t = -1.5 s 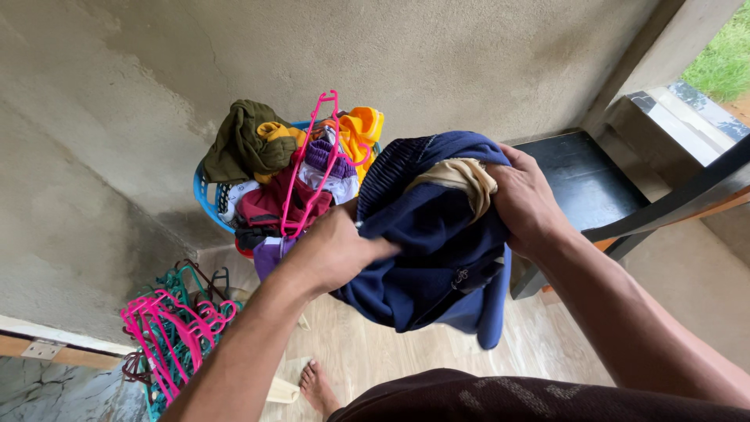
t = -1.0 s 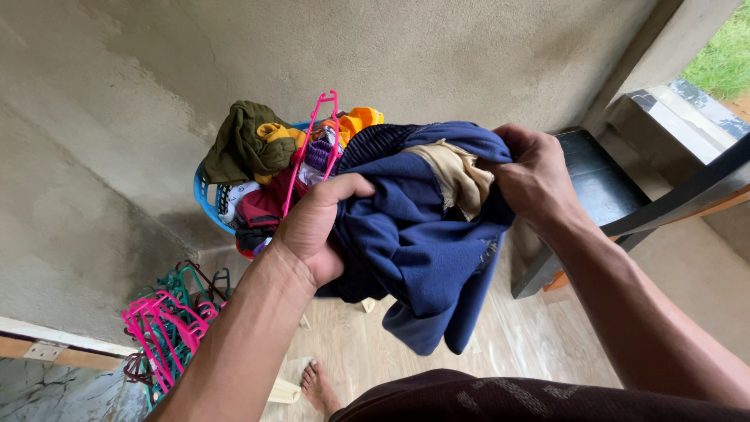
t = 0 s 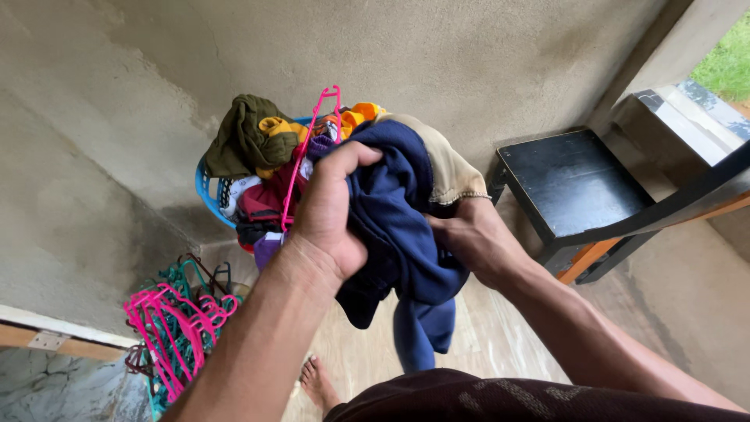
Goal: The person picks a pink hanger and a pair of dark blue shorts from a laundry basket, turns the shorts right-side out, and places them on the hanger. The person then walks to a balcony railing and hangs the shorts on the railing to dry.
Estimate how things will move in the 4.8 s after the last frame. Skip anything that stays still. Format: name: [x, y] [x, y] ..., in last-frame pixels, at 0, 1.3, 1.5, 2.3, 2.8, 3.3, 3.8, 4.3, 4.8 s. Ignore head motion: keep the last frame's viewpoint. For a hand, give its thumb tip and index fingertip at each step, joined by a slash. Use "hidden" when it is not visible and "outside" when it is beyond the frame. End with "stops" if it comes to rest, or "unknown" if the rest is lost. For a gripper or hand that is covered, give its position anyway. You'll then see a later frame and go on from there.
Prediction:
dark blue shorts: [401, 229] [403, 230] [423, 254] [384, 248] [392, 245] [390, 250] [376, 230] [361, 249] [394, 258]
left hand: [375, 153]/[392, 158] [328, 170]/[377, 178] [438, 228]/[439, 221] [366, 200]/[374, 204] [377, 205]/[386, 210] [353, 214]/[359, 219] [298, 209]/[293, 192] [311, 183]/[334, 175] [348, 190]/[362, 191]
right hand: [415, 219]/[410, 196] [519, 141]/[523, 131] [480, 155]/[478, 143] [420, 213]/[419, 217] [433, 201]/[424, 227] [448, 198]/[438, 210] [555, 153]/[541, 164] [453, 227]/[463, 203] [426, 228]/[414, 224]

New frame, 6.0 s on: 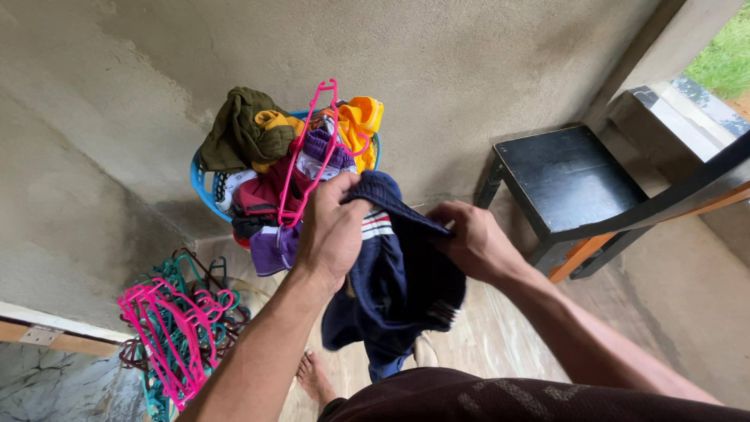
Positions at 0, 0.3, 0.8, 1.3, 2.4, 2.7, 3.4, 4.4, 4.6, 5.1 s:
dark blue shorts: [393, 270] [383, 266] [400, 262] [382, 270] [288, 236] [280, 220] [320, 242] [364, 245] [365, 242] [363, 238]
pink plastic hanger: [319, 152] [319, 152] [319, 152] [319, 152] [319, 152] [319, 152] [419, 88] [407, 176] [420, 188] [404, 209]
left hand: [371, 200]/[383, 192] [316, 205]/[322, 195] [308, 247]/[316, 223] [281, 233]/[283, 225] [230, 172]/[242, 181] [226, 162]/[239, 171] [287, 176]/[298, 184] [293, 136]/[305, 131] [265, 150]/[276, 139] [290, 134]/[299, 135]
right hand: [431, 238]/[426, 221] [454, 245]/[456, 246] [464, 185]/[459, 189] [468, 216]/[468, 201] [350, 163]/[345, 173] [334, 162]/[333, 178] [414, 133]/[405, 131] [425, 210]/[414, 202] [447, 203]/[439, 204] [430, 222]/[404, 213]

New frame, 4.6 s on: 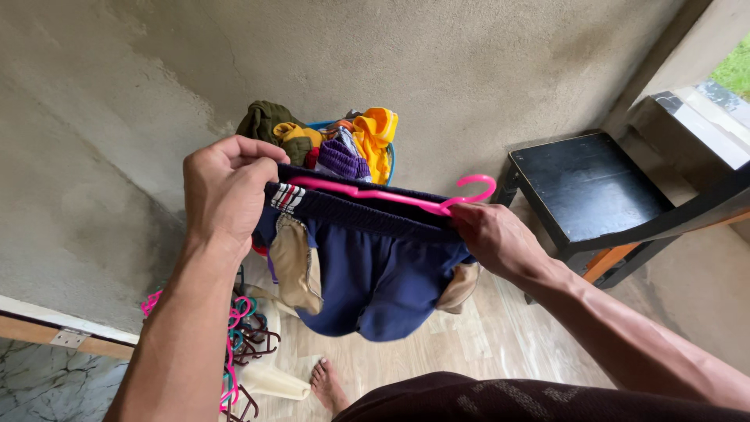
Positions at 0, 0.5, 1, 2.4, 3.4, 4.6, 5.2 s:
dark blue shorts: [369, 256] [366, 252] [371, 285] [396, 265] [403, 257] [444, 244] [418, 240]
pink plastic hanger: [422, 204] [404, 226] [397, 250] [413, 197] [408, 173] [478, 173] [474, 184]
left hand: [271, 166]/[282, 157] [295, 152]/[303, 152] [294, 152]/[297, 152] [335, 197]/[341, 190] [350, 206]/[342, 198] [346, 175]/[343, 156] [324, 152]/[341, 163]
right hand: [452, 216]/[445, 217] [434, 237]/[409, 226] [414, 290]/[408, 259] [434, 204]/[439, 201] [448, 170]/[460, 144] [506, 212]/[486, 207] [468, 210]/[483, 218]

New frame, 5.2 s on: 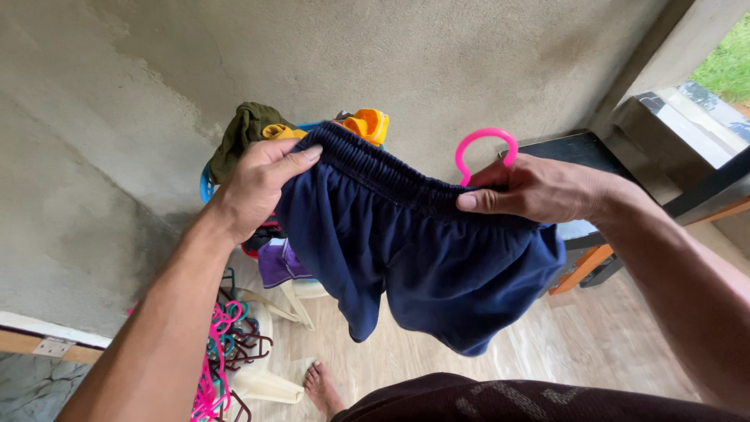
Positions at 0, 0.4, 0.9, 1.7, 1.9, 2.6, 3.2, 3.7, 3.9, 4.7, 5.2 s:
dark blue shorts: [410, 240] [432, 252] [401, 261] [388, 278] [388, 273] [408, 244] [406, 275] [394, 268] [387, 273] [399, 235] [393, 275]
pink plastic hanger: [465, 182] [447, 176] [412, 192] [400, 197] [421, 185] [443, 181] [419, 187] [398, 184] [395, 187] [423, 136] [419, 183]
left hand: [314, 152]/[331, 163] [374, 198]/[372, 155] [379, 209]/[362, 202] [375, 216]/[357, 219] [329, 196]/[318, 183] [280, 162]/[281, 172] [403, 217]/[373, 216] [394, 199]/[350, 222] [390, 200]/[352, 220] [294, 191]/[280, 207] [357, 193]/[346, 170]
right hand: [459, 209]/[474, 217] [449, 192]/[446, 215] [488, 201]/[476, 197] [430, 224]/[437, 225] [447, 212]/[444, 213] [471, 207]/[467, 206] [462, 195]/[455, 198] [479, 199]/[474, 208] [461, 231]/[464, 207] [483, 189]/[497, 197] [472, 239]/[492, 241]

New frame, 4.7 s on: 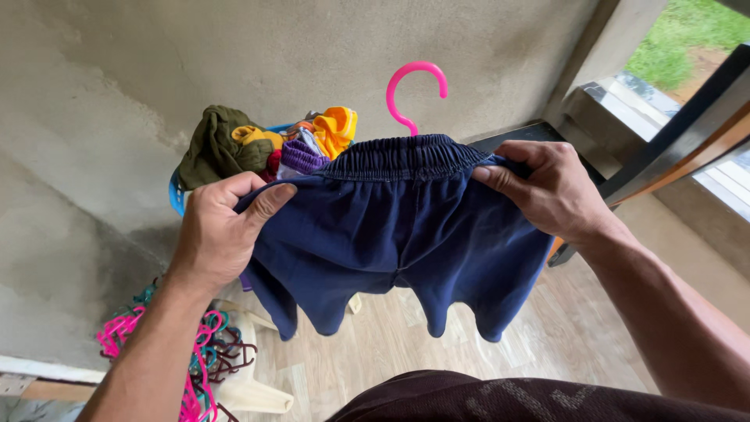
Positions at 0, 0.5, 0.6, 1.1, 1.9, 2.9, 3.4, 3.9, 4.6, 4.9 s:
dark blue shorts: [396, 229] [388, 272] [381, 290] [394, 298] [668, 325] outside outside outside outside outside
pink plastic hanger: [414, 131] [399, 188] [397, 201] [419, 241] outside outside outside outside outside outside
left hand: [290, 192]/[275, 209] [360, 186]/[345, 166] [392, 189]/[381, 179] [448, 184]/[429, 186] [695, 187]/[654, 192] outside outside outside outside outside
right hand: [474, 178]/[486, 186] [467, 227]/[484, 228] [464, 243]/[482, 246] [502, 291]/[518, 257] outside outside outside outside outside outside

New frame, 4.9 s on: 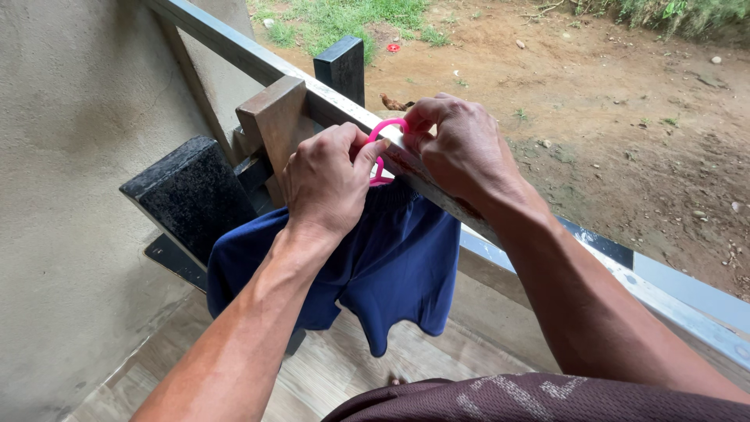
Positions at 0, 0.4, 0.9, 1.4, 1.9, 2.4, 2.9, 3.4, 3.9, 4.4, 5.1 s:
dark blue shorts: [352, 258] [353, 260] [359, 251] [362, 253] [354, 240] [350, 234] [341, 231] stops
pink plastic hanger: [379, 176] [382, 175] [380, 171] [386, 161] [381, 147] [364, 133] [356, 140] stops
left hand: [386, 141]/[372, 151] [390, 131]/[377, 146] [385, 136]/[370, 155] [388, 133]/[376, 145] [380, 119]/[368, 135] [357, 105]/[342, 124] [352, 133]/[337, 131] [300, 223]/[280, 195] [290, 244]/[269, 206] [279, 300]/[248, 256] outside
right hand: [404, 136]/[404, 131] [415, 128]/[407, 127] [415, 115]/[407, 110] [395, 195]/[391, 173] [388, 199]/[385, 155] [369, 194]/[368, 140] [389, 224]/[385, 179] [391, 230]/[391, 190] [396, 239]/[401, 190] [419, 265]/[433, 200] [372, 376]/[361, 290]

